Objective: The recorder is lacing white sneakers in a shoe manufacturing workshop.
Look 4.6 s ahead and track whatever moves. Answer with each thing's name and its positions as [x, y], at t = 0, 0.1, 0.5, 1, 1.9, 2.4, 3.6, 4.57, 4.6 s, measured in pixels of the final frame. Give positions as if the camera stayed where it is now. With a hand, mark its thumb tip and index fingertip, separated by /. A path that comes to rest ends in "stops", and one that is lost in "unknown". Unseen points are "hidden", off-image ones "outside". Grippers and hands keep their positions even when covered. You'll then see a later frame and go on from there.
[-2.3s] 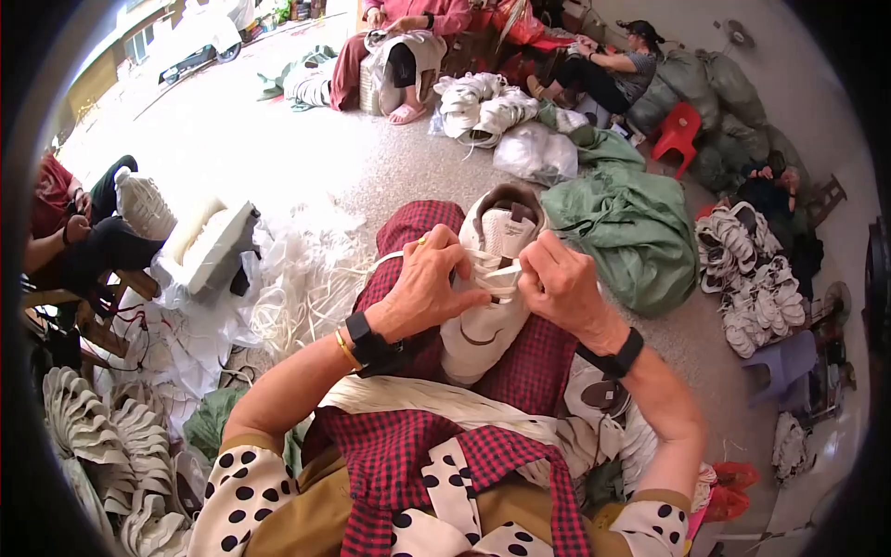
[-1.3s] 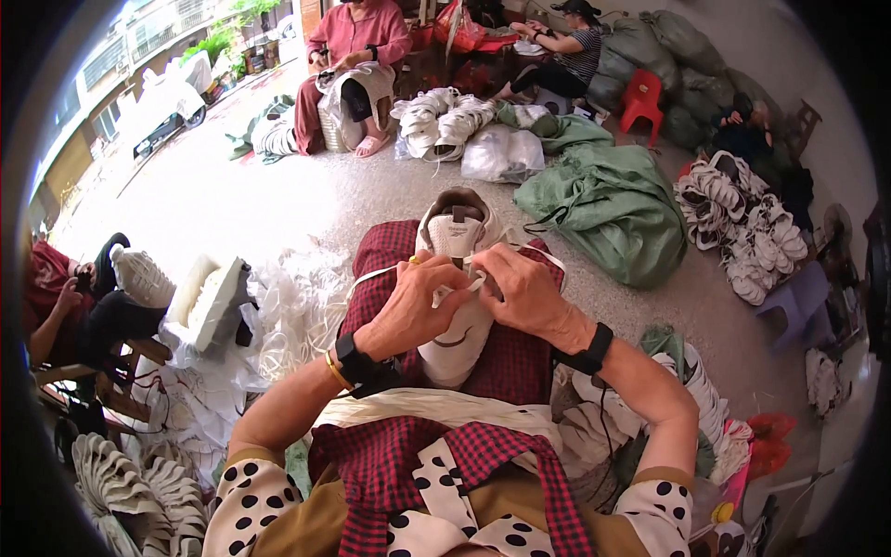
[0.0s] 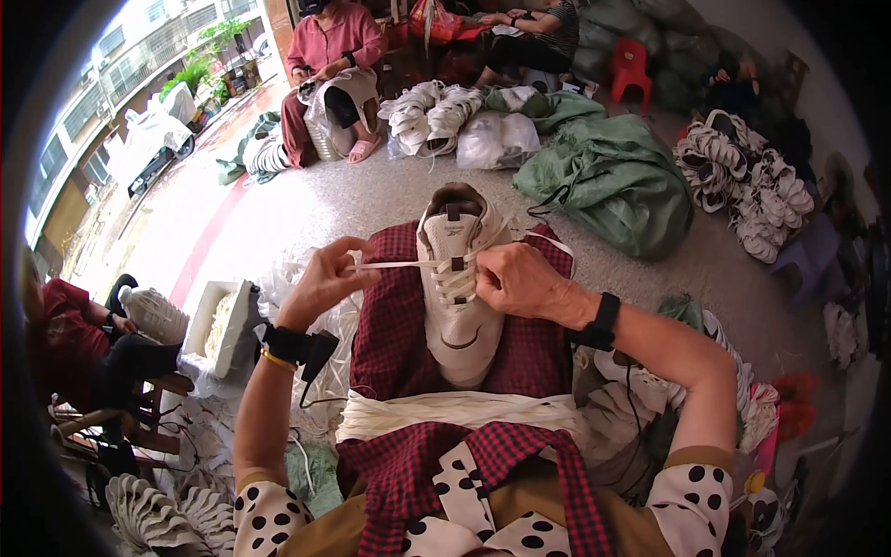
white sneaker: [461, 285] [459, 293] [462, 290] [469, 295] [462, 287] [470, 290] [480, 289] [668, 445] [671, 445]
white shoelace: [451, 269] [449, 275] [453, 269] [462, 277] [457, 269] [472, 272] [480, 266] [694, 430] [696, 430]
left hand: [372, 265]/[370, 269] [377, 284]/[375, 276] [378, 249]/[372, 264] [409, 267]/[403, 274] [408, 251]/[404, 257] [451, 275]/[442, 260] [448, 242]/[447, 212] [700, 417]/[735, 377] [704, 417]/[740, 377]
right hand: [488, 279]/[493, 277] [492, 272]/[494, 266] [485, 260]/[490, 260] [492, 282]/[486, 277] [490, 267]/[501, 265] [502, 271]/[504, 263] [505, 249]/[506, 243] [707, 409]/[726, 388] [709, 408]/[729, 387]

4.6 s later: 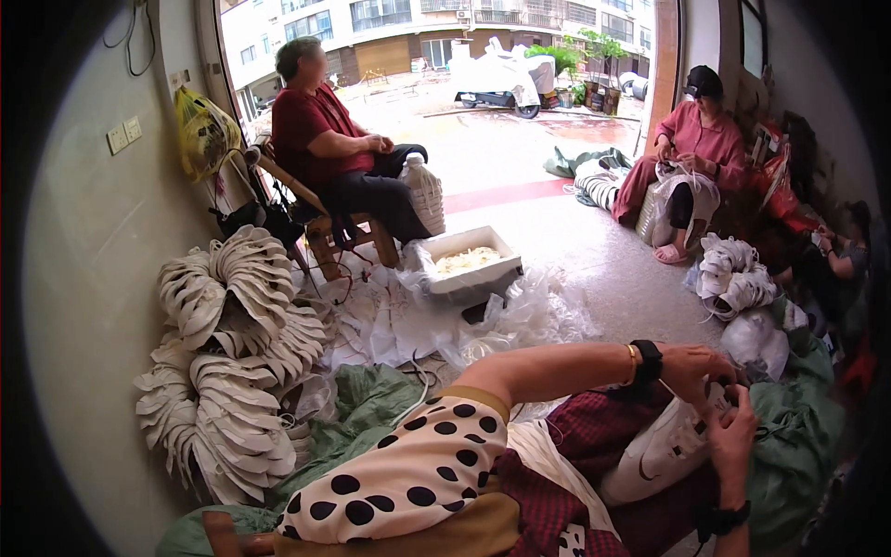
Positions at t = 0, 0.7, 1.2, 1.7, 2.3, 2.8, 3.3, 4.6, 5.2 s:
white sneaker: [671, 446] [692, 454] [661, 451] [644, 446] [651, 458] [651, 449] [642, 438] [648, 439] [641, 435]
white shoelace: [696, 430] [716, 440] [686, 437] [669, 430] [678, 442] [676, 437] [667, 425] [680, 429] [669, 427]
left hand: [704, 417]/[740, 378] [717, 419]/[741, 395] [689, 413]/[710, 397] [677, 409]/[694, 395] [682, 421]/[697, 405] [681, 420]/[695, 402] [630, 392]/[649, 384] [528, 286]/[524, 286] [635, 406]/[649, 396]
right hand: [709, 408]/[729, 388] [737, 451]/[750, 413] [702, 442]/[720, 404] [689, 439]/[702, 405] [704, 455]/[711, 421] [740, 507]/[736, 503] [717, 474]/[727, 457] [762, 514]/[767, 505] [759, 538]/[763, 537]

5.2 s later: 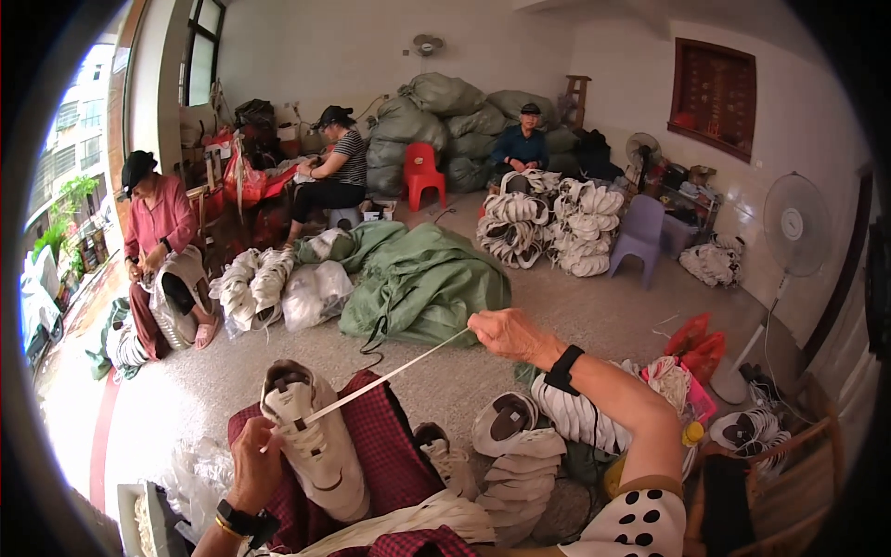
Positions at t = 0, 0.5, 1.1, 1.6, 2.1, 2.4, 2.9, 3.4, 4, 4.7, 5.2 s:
left hand: [278, 444]/[272, 429] [208, 440]/[212, 429] [171, 477]/[169, 471] [154, 499]/[151, 494] [135, 501]/[132, 491] [174, 436]/[174, 425] [271, 433]/[274, 424] stops
right hand: [480, 331]/[481, 326] [499, 328]/[498, 330] [493, 325]/[495, 325] [489, 321]/[492, 322] [509, 303]/[509, 304] [435, 328]/[428, 325] [333, 410]/[329, 409] [336, 392]/[334, 386] [331, 401]/[331, 399] [331, 407]/[339, 404] [323, 407]/[322, 401]

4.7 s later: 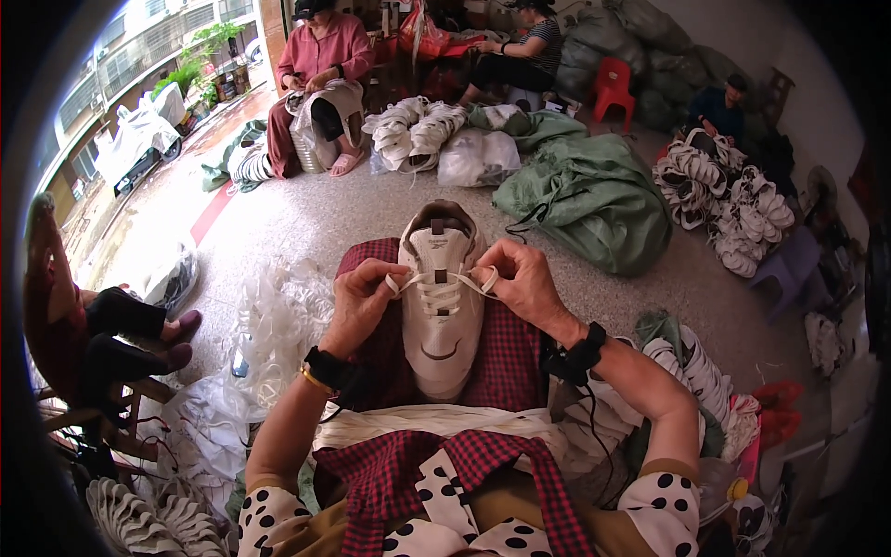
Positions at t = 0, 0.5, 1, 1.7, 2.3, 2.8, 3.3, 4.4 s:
white sneaker: [441, 301] [448, 299] [449, 299] [467, 308] [467, 313] [440, 299] [443, 301] [435, 302]
white shoelace: [441, 280] [446, 281] [447, 280] [455, 268] [450, 276] [444, 278] [444, 278] [436, 280]
left hand: [400, 276]/[407, 272] [401, 278]/[406, 272] [404, 274]/[410, 261] [425, 265]/[447, 252] [419, 270]/[434, 259] [390, 251]/[404, 253] [391, 280]/[389, 279] [382, 284]/[364, 287]
right hand: [477, 270]/[485, 271] [470, 267]/[471, 260] [482, 265]/[474, 253] [442, 247]/[455, 239] [443, 258]/[445, 242] [600, 216]/[609, 212] [570, 243]/[561, 227] [456, 257]/[466, 279]

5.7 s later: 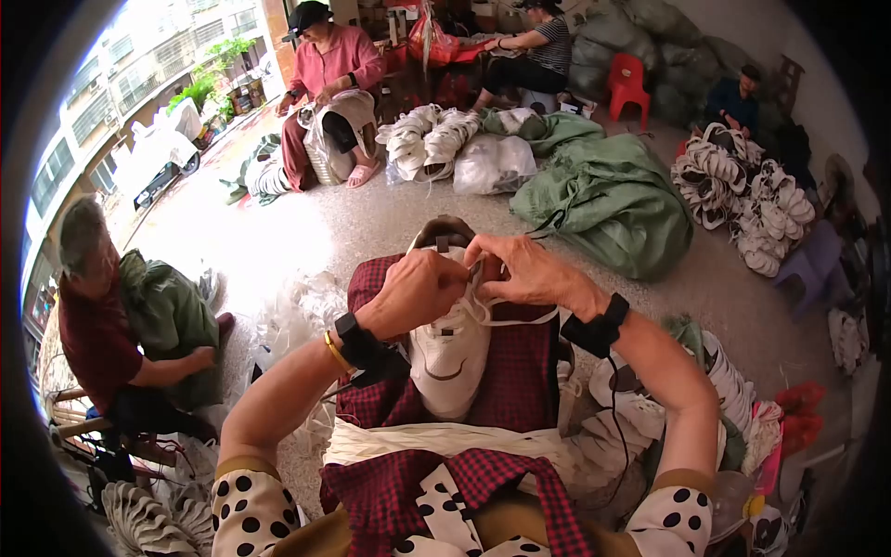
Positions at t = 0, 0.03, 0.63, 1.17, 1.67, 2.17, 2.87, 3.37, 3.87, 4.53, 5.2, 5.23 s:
white shoelace: [473, 298] [473, 296] [446, 282] [446, 286] stops
black smartphone: [254, 373] [254, 373] [254, 373] [254, 373] [254, 373] [364, 397] [356, 412] [252, 339] [515, 334] hidden hidden hidden
left hand: [454, 284]/[454, 285] [454, 285]/[455, 286] [260, 232]/[260, 226] [233, 273]/[238, 273] [259, 312]/[258, 310] [368, 408]/[366, 395] [360, 418]/[366, 404] [466, 272]/[441, 233] [457, 292]/[471, 270] [383, 318]/[384, 296] [334, 386]/[339, 379] [328, 383]/[331, 375]
right hand: [489, 290]/[477, 265] [487, 291]/[477, 264] [494, 275]/[480, 260] [482, 297]/[470, 274] [495, 285]/[482, 268] [500, 286]/[494, 272] [530, 304]/[531, 292] [521, 409]/[519, 392] [564, 388]/[554, 369] [766, 385]/[760, 387] [758, 373]/[758, 363] [736, 359]/[735, 348]

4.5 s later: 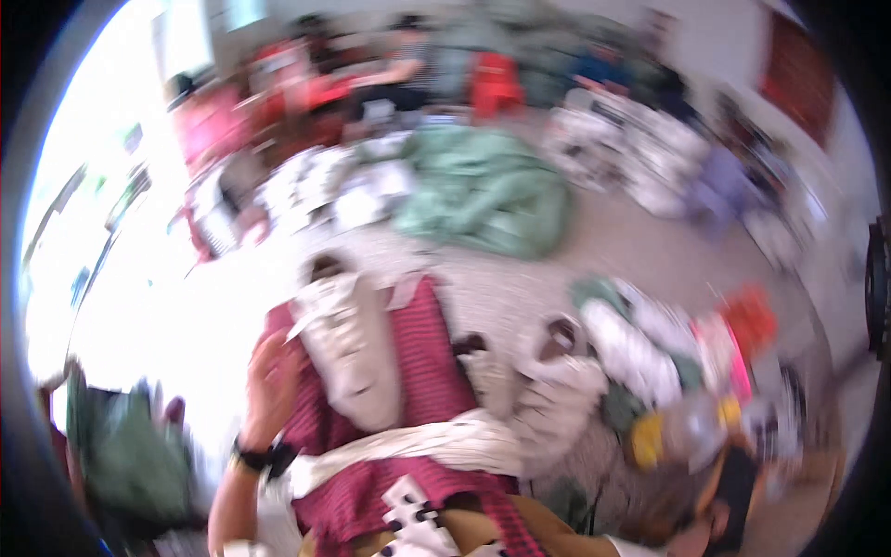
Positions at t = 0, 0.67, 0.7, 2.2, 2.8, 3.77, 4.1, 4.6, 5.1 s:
white sneaker: [348, 341] [348, 341] [348, 341] [352, 337] [359, 338] [357, 339] [368, 333] stops
white shoelace: [330, 306] [330, 306] [330, 306] [336, 311] [346, 311] [345, 314] [356, 304] [348, 311] [351, 311]
left hand: [295, 357]/[291, 338] [280, 436]/[282, 429] [273, 435]/[274, 427] [300, 315]/[305, 326] [286, 313]/[288, 323] [299, 329]/[288, 322] [303, 323]/[303, 324] [227, 367]/[225, 357] [184, 403]/[180, 395]
right hand: [692, 301]/[688, 305] [677, 294]/[675, 285] [650, 290]/[646, 281] [353, 290]/[355, 286] [503, 251]/[488, 244] [397, 285]/[397, 284] [412, 273]/[415, 276] [457, 261]/[460, 263] [550, 219]/[544, 216]

